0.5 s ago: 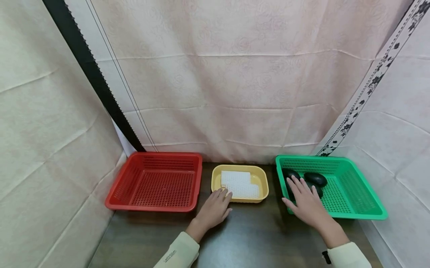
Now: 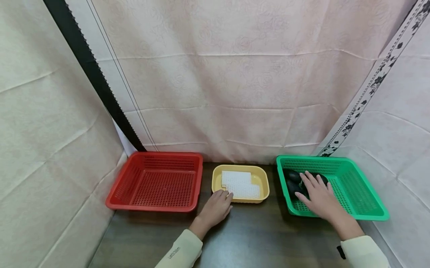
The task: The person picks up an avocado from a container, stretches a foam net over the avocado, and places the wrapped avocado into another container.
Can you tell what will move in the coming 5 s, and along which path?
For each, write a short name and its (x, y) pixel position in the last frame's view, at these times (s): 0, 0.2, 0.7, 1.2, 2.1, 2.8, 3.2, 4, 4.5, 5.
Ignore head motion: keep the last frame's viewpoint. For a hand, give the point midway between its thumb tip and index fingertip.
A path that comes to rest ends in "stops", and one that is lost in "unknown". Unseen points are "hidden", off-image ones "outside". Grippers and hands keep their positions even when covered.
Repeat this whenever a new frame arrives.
right hand: (296, 184) (298, 181) (304, 178) (309, 176) (313, 175) stops

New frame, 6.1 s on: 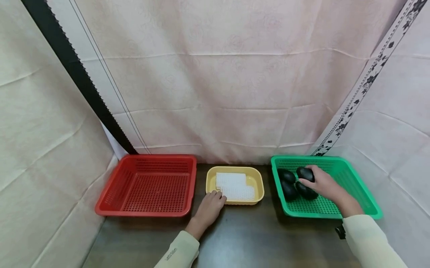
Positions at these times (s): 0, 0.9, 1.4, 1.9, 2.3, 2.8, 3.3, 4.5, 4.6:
dark avocado: (306, 174) (278, 197) (264, 211) (257, 222) (255, 224) (254, 226) (254, 226) (255, 222) (255, 222)
right hand: (300, 173) (271, 194) (258, 210) (253, 221) (251, 222) (250, 225) (250, 225) (252, 219) (251, 219)

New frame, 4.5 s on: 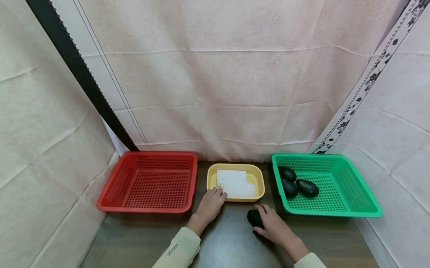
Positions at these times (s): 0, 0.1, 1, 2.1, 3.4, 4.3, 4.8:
white foam net sleeve: (240, 189) (240, 189) (240, 189) (241, 189) (243, 188) (247, 193) (242, 198)
left hand: (223, 197) (223, 197) (229, 191) (230, 185) (232, 186) (245, 188) (239, 185)
right hand: (252, 217) (252, 216) (253, 197) (253, 186) (251, 188) (247, 190) (248, 198)

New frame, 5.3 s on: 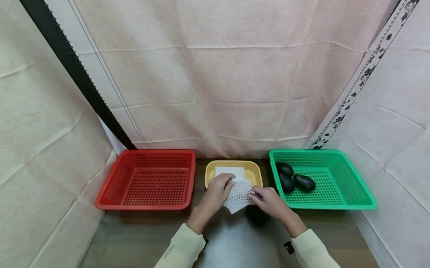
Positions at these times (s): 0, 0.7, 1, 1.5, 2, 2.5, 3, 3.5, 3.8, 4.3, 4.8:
white foam net sleeve: (239, 196) (241, 195) (239, 194) (237, 197) (238, 191) (238, 189) (233, 188) (232, 189) stops
left hand: (234, 181) (241, 188) (234, 182) (233, 184) (240, 188) (238, 192) (232, 190) (230, 190) stops
right hand: (248, 198) (245, 194) (246, 197) (246, 194) (244, 191) (245, 191) (253, 199) (256, 208) stops

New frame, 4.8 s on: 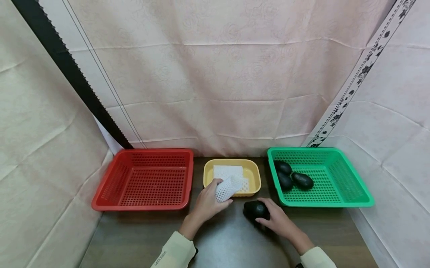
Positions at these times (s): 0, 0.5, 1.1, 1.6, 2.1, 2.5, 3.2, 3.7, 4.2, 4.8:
dark avocado: (257, 211) (258, 202) (260, 190) (256, 187) (249, 190) (248, 192) (243, 194) (242, 196) (244, 195) (245, 192)
white foam net sleeve: (228, 188) (229, 188) (229, 189) (229, 190) (230, 193) (230, 194) (232, 195) (232, 198) (234, 197) (232, 193)
left hand: (226, 191) (226, 191) (226, 192) (227, 192) (226, 194) (227, 194) (230, 194) (234, 196) (238, 196) (228, 193)
right hand: (254, 209) (255, 200) (259, 191) (255, 187) (249, 189) (245, 192) (241, 194) (239, 198) (242, 196) (247, 192)

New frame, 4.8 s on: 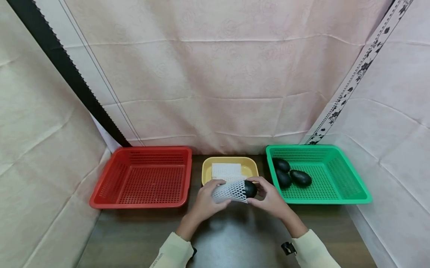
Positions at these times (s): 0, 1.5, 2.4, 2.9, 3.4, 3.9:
dark avocado: (243, 190) (241, 194) (238, 195) (238, 197) (239, 194) (237, 197)
white foam net sleeve: (230, 191) (235, 194) (234, 195) (235, 198) (237, 194) (238, 197)
left hand: (227, 191) (234, 194) (232, 194) (235, 195) (232, 193) (236, 198)
right hand: (245, 190) (243, 192) (240, 195) (239, 197) (244, 191) (241, 195)

